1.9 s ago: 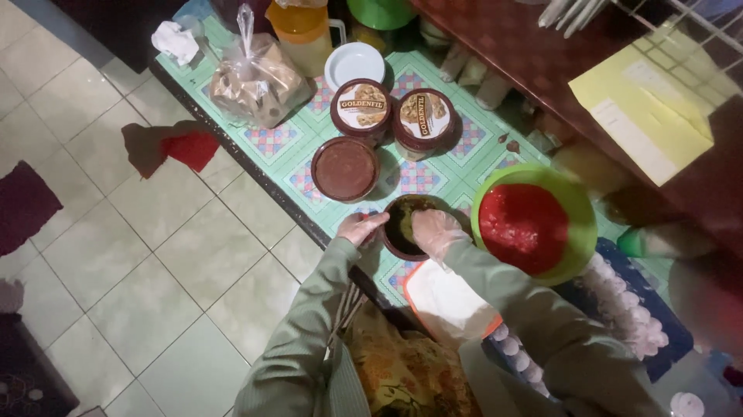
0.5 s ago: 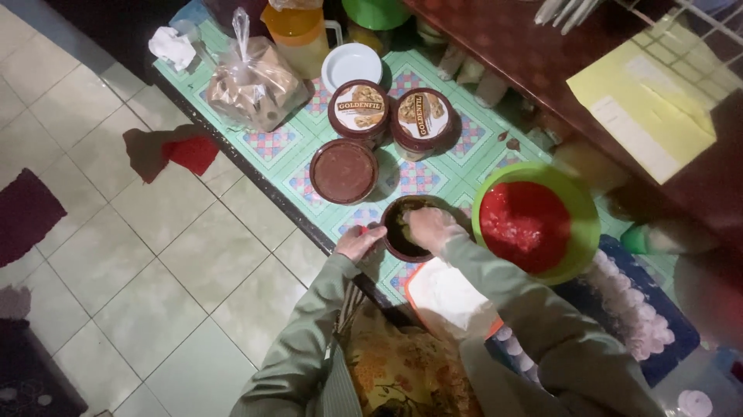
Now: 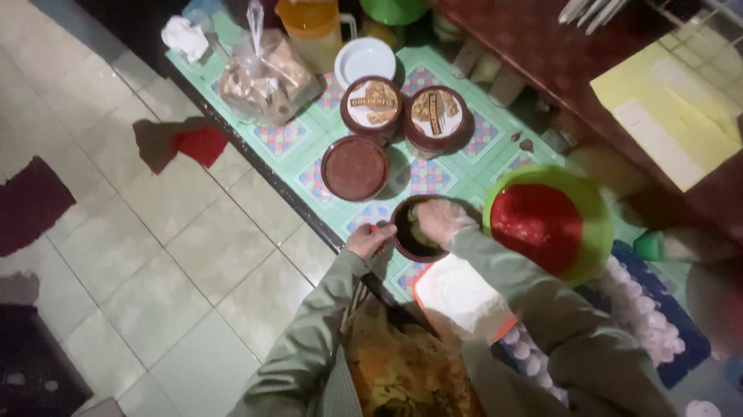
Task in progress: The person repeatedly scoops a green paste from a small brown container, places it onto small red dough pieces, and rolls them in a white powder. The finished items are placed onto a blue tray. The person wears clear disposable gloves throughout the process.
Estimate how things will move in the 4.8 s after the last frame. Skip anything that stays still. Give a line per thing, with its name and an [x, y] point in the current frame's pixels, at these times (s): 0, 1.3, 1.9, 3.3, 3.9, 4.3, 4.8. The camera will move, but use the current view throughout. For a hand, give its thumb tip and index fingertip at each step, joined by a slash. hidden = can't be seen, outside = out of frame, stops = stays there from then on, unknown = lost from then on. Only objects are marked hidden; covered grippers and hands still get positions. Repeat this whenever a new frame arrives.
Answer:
small red dough piece: [374, 231] [418, 232] [409, 229] [440, 249] [454, 279] [454, 300] [477, 321]
small metal spoon: [414, 218] [426, 233] [451, 218] hidden hidden [446, 244] [446, 244]
left hand: [398, 224]/[376, 229] [424, 241]/[424, 227] [400, 239]/[406, 227] [437, 263]/[443, 240] [440, 266]/[449, 271] [451, 290]/[443, 279] [469, 308]/[465, 300]
right hand: [411, 228]/[413, 236] [460, 256]/[437, 239] [464, 244]/[455, 224] [433, 263]/[440, 239] [450, 268]/[455, 259] [462, 297]/[463, 289] [485, 327]/[485, 313]

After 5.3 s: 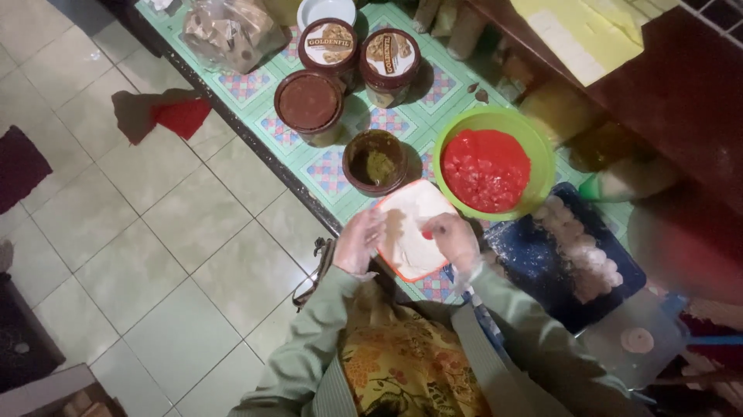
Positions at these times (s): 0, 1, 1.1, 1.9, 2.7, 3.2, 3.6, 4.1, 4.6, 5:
small red dough piece: [427, 233] [417, 256] [433, 250] hidden hidden hidden hidden hidden hidden hidden
small red dough piece: hidden hidden hidden hidden hidden hidden [493, 202] [470, 199] [431, 199] [444, 189]
left hand: [372, 212]/[379, 211] [337, 224]/[343, 221] [339, 225]/[346, 222] [354, 224]/[361, 221] [445, 214]/[446, 212] [456, 219]/[451, 214] [459, 220]/[454, 215] [475, 201]/[470, 193] [436, 187]/[435, 190] [435, 172]/[442, 185]
right hand: [433, 230]/[421, 230] [431, 268]/[416, 260] [432, 257]/[427, 258] [435, 242]/[440, 226] [502, 221]/[500, 209] [476, 194]/[471, 200] [474, 214]/[483, 206] [482, 198]/[498, 174] [473, 184]/[472, 185] [459, 201]/[467, 202]

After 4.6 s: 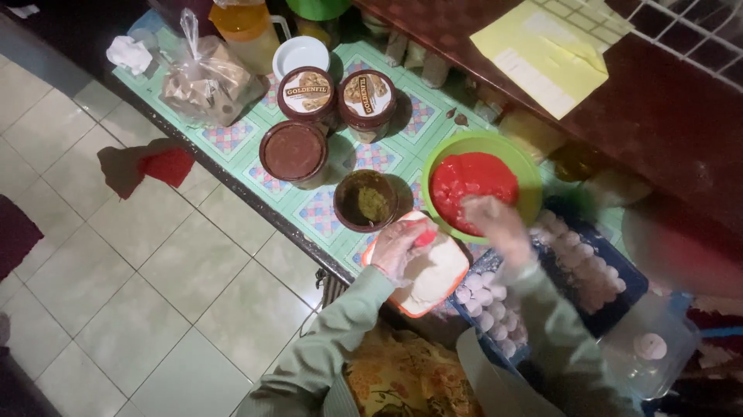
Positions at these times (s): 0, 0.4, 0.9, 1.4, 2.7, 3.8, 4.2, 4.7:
small red dough piece: [425, 237] [436, 222] [446, 219] [435, 227] [289, 216] hidden hidden hidden
small metal spoon: [383, 213] [383, 213] [383, 213] [383, 213] [360, 199] hidden hidden [359, 190]
left hand: [428, 227]/[428, 228] [425, 207]/[434, 217] [431, 207]/[440, 213] [436, 219]/[434, 220] [280, 209]/[289, 211] [335, 202]/[324, 221] [337, 203]/[329, 220] [334, 199]/[322, 216]
right hand: [463, 214]/[463, 215] [453, 225]/[461, 224] [456, 223]/[463, 200] [435, 243]/[444, 228] [376, 224]/[369, 220] [350, 192]/[359, 202] [348, 203]/[352, 206] [366, 196]/[364, 203]

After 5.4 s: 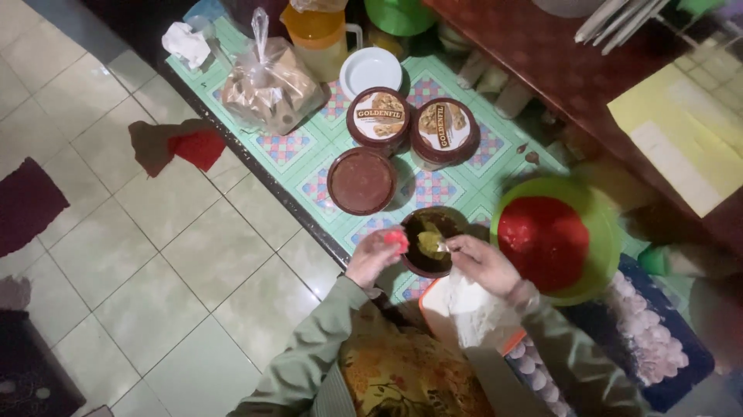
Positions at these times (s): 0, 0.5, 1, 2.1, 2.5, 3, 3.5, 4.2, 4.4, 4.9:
small red dough piece: [396, 241] [432, 250] [420, 238] [441, 246] [444, 251] [450, 261] [459, 297] [480, 320] [482, 325] [477, 304]
small metal spoon: [442, 246] [442, 243] [453, 237] hidden hidden hidden hidden [461, 262] stops
left hand: [401, 239]/[398, 230] [438, 255]/[437, 246] [422, 247]/[428, 220] [429, 279]/[450, 226] [445, 247]/[449, 238] [439, 274]/[442, 269] [465, 295]/[454, 272] [484, 323]/[475, 319] [488, 325]/[483, 320] [416, 324]/[414, 314]
right hand: [455, 252]/[448, 242] [463, 257]/[453, 250] [464, 248]/[465, 237] [448, 252]/[450, 227] [442, 268]/[446, 244] [443, 269]/[450, 256] [473, 302]/[476, 301] [494, 359]/[505, 321] [503, 334]/[502, 329] [502, 304]/[488, 293]

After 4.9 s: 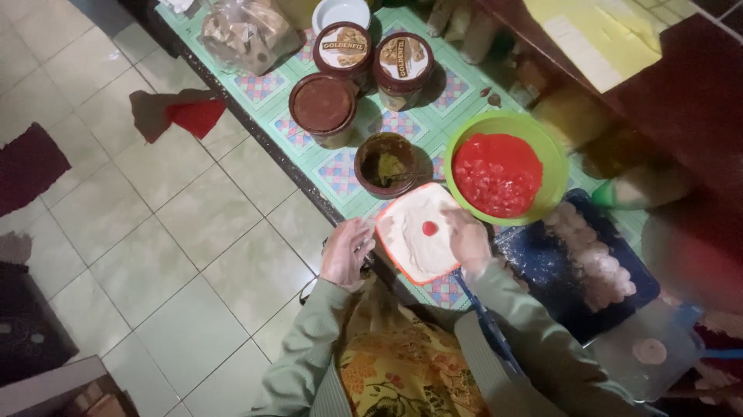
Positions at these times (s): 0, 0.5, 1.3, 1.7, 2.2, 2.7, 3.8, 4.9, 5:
small red dough piece: [430, 228] [426, 257] [430, 249] [422, 249] [522, 289] [519, 292] hidden hidden hidden
small red dough piece: hidden hidden hidden hidden hidden hidden [482, 194] [473, 206] [472, 206]
left hand: [358, 222]/[361, 220] [349, 230]/[355, 228] [354, 233]/[363, 229] [361, 231]/[368, 228] [383, 224]/[388, 222] [411, 211]/[413, 210] [469, 220]/[465, 216] [491, 218]/[490, 198] [486, 214]/[483, 201]
right hand: [452, 228]/[440, 217] [447, 257]/[423, 260] [435, 253]/[426, 247] [427, 263]/[415, 252] [521, 285]/[533, 276] [514, 294]/[520, 282] [477, 196]/[478, 199] [476, 216]/[480, 209] [469, 216]/[482, 201]

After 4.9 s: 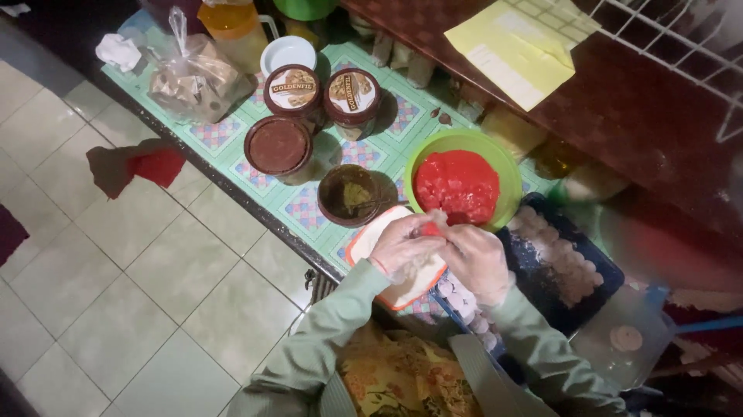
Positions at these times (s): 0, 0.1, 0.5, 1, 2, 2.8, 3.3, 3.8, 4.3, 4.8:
small red dough piece: [431, 231] [429, 231] [414, 232] [375, 219] [348, 248] [297, 223] [303, 216] [301, 218] [327, 208] [337, 206]
small metal spoon: [370, 205] [370, 205] [370, 205] [370, 205] [370, 205] [339, 188] [334, 188] [329, 189] [345, 187] [352, 201]
left hand: [449, 240]/[446, 220] [443, 237]/[439, 223] [437, 240]/[429, 229] [372, 215]/[374, 211] [339, 235]/[345, 241] [316, 213]/[308, 221] [326, 205]/[318, 225] [324, 206]/[315, 221] [332, 212]/[326, 200] [346, 217]/[345, 201]
right hand: [434, 240]/[436, 233] [427, 241]/[437, 226] [423, 240]/[420, 231] [451, 204]/[447, 200] [360, 246]/[361, 233] [346, 184]/[353, 194] [339, 198]/[343, 205] [333, 204]/[336, 208] [362, 201]/[351, 192] [376, 208]/[366, 206]

